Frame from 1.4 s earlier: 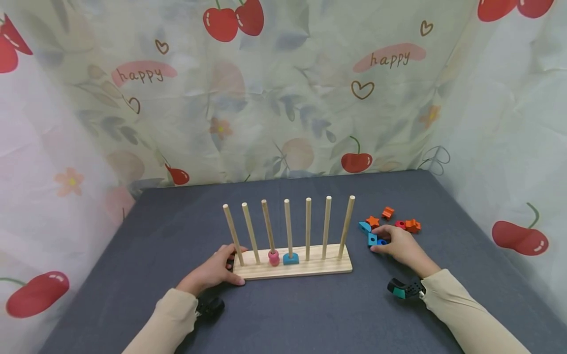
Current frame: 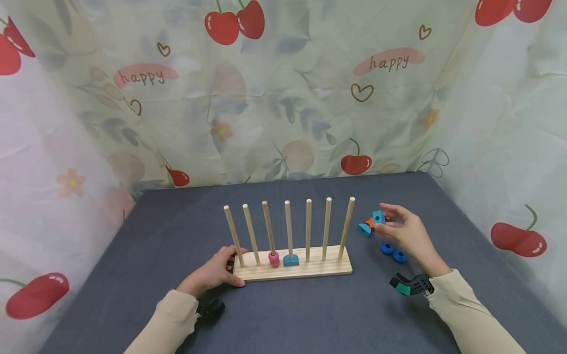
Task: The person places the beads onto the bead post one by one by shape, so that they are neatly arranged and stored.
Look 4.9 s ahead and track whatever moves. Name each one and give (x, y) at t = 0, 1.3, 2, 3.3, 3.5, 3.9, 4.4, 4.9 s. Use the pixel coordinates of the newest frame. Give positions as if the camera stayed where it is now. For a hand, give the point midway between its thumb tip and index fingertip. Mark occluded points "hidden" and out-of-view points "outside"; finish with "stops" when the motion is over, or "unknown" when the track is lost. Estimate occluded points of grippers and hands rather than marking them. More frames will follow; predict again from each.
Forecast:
light blue semicircle bead: (378, 217) (378, 197) (350, 174) (282, 190) (281, 194) (282, 196) (285, 197) (288, 207)
right hand: (373, 213) (375, 190) (348, 175) (278, 191) (277, 194) (278, 196) (282, 197) (284, 205)

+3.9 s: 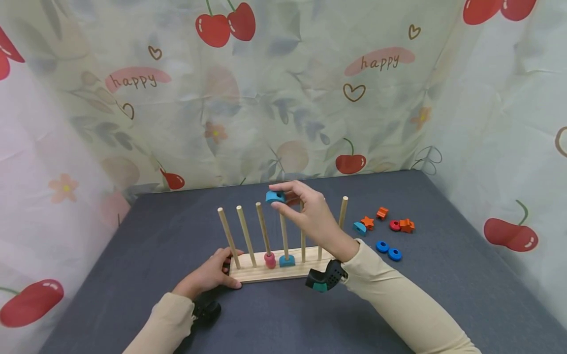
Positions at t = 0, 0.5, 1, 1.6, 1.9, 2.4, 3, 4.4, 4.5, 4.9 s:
light blue semicircle bead: (275, 197) (278, 198) (281, 208) (281, 211) (283, 220) (285, 241) (286, 253) stops
right hand: (272, 197) (276, 198) (278, 206) (282, 210) (283, 218) (285, 238) (286, 249) (287, 253) stops

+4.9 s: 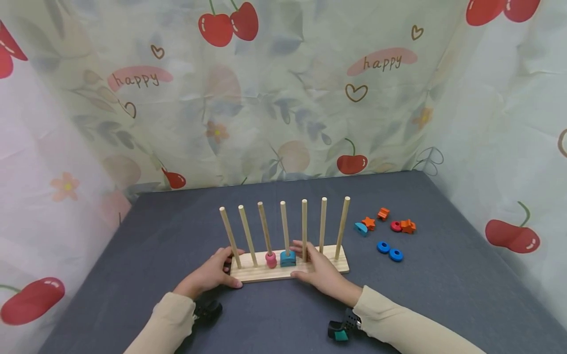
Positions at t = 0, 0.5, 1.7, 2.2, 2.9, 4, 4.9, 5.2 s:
light blue semicircle bead: (361, 227) (361, 227) (361, 227) (360, 227) (362, 226) (358, 215) (356, 180) (329, 179)
right hand: (292, 254) (309, 262) (354, 216) (355, 227) (356, 226) (350, 213) (352, 179) (328, 181)

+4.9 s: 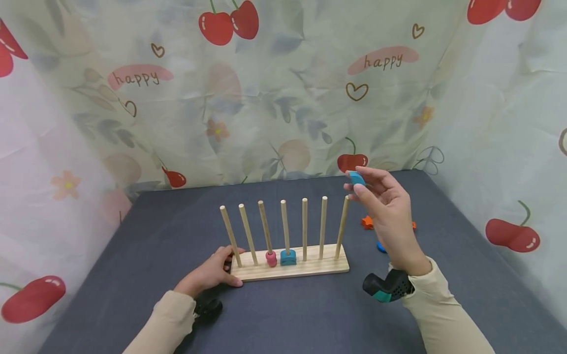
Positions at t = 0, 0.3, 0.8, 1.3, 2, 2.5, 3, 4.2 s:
light blue semicircle bead: (356, 179) (329, 178) (299, 193) (288, 196) (283, 200) (283, 202) (284, 214) (287, 251)
right hand: (353, 178) (329, 180) (301, 194) (289, 197) (282, 200) (281, 200) (283, 212) (287, 249)

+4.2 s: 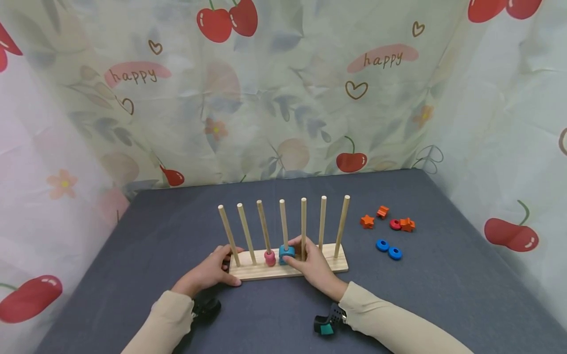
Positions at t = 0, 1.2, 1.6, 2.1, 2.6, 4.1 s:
dark blue round bead: (382, 245) (382, 245) (382, 245) (381, 245) (381, 244) (368, 211)
right hand: (285, 249) (298, 255) (318, 260) (357, 243) (372, 234) (358, 208)

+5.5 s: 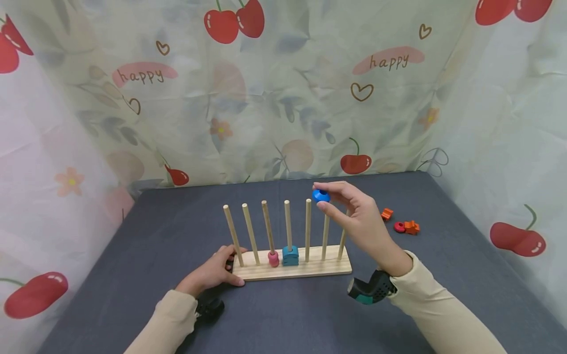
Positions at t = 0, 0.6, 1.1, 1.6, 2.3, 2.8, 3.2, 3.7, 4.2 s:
dark blue round bead: (321, 196) (310, 199) (308, 201) (307, 205) (307, 227) (307, 241) (308, 247) (307, 254) (307, 257)
right hand: (316, 196) (305, 199) (302, 202) (306, 203) (305, 224) (305, 237) (305, 242) (305, 248) (306, 251)

